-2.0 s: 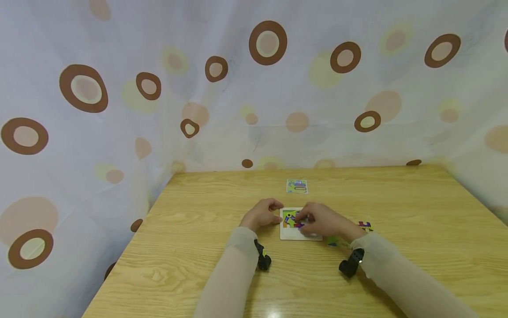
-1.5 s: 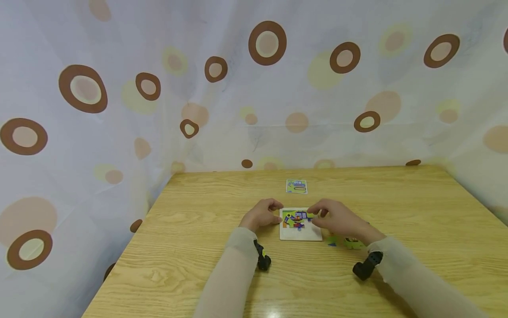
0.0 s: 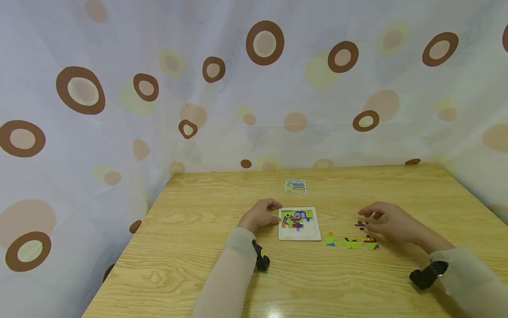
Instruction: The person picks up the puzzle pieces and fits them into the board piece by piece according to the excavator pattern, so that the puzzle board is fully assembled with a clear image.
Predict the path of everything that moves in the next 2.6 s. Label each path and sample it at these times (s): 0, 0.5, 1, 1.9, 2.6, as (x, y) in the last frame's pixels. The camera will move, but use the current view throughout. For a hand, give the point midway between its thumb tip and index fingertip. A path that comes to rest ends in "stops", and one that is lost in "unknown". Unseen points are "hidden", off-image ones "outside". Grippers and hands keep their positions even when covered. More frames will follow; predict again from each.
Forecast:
purple and red puzzle piece: (361, 225) (362, 225) (359, 223) (333, 216) (313, 218)
right hand: (362, 218) (364, 223) (361, 220) (337, 215) (317, 217)

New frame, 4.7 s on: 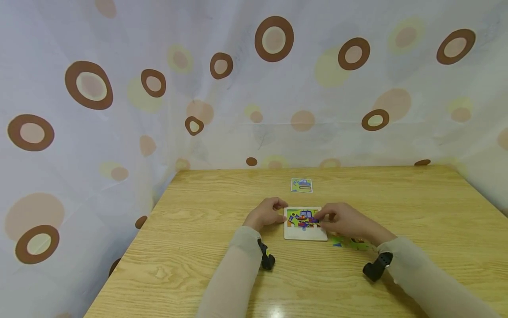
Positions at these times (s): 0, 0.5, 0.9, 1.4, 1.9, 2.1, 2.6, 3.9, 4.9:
green puzzle piece with blue corner and orange tab: (337, 241) (337, 241) (337, 241) (338, 241) (338, 242) (337, 240) (329, 235) (294, 232) (293, 232)
right hand: (321, 219) (333, 222) (338, 228) (339, 237) (338, 236) (339, 234) (330, 229) (300, 228) (296, 228)

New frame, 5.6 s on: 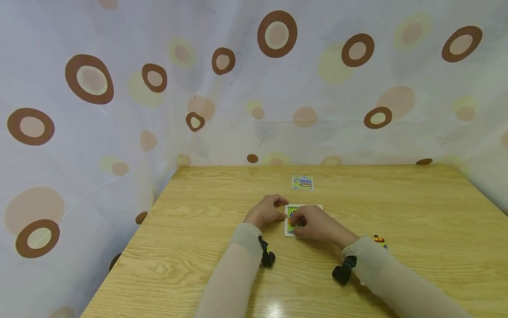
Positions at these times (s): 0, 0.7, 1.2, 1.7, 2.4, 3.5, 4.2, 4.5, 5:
green puzzle edge piece with excavator tracks: hidden hidden hidden (359, 244) (359, 242) (351, 235) (323, 225) (313, 224) (303, 227)
right hand: (296, 226) (298, 224) (312, 218) (333, 219) (354, 233) (348, 231) (322, 224) (313, 223) (305, 225)

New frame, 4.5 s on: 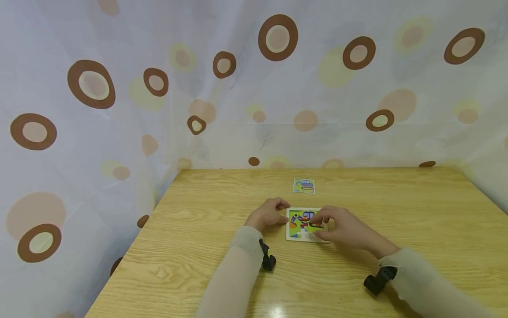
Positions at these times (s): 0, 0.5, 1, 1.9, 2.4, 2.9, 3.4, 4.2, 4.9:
green puzzle edge piece with excavator tracks: (314, 228) (304, 231) stops
right hand: (315, 226) (307, 229) (307, 230) (307, 230) (308, 230) (308, 230) (308, 230) (313, 228) (339, 225)

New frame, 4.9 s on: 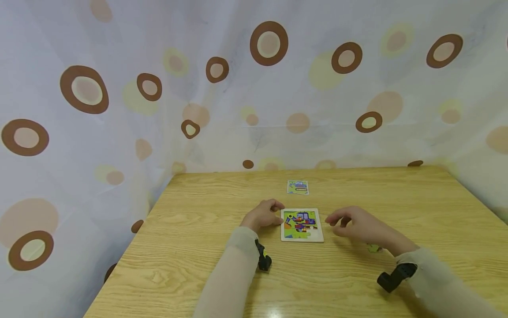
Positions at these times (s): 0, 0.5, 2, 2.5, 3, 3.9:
green puzzle corner piece with excavator tracks: (375, 247) (375, 247) (349, 231) (326, 230) (312, 231) hidden
right hand: (331, 224) (354, 229) (347, 229) (327, 228) (317, 230) unknown

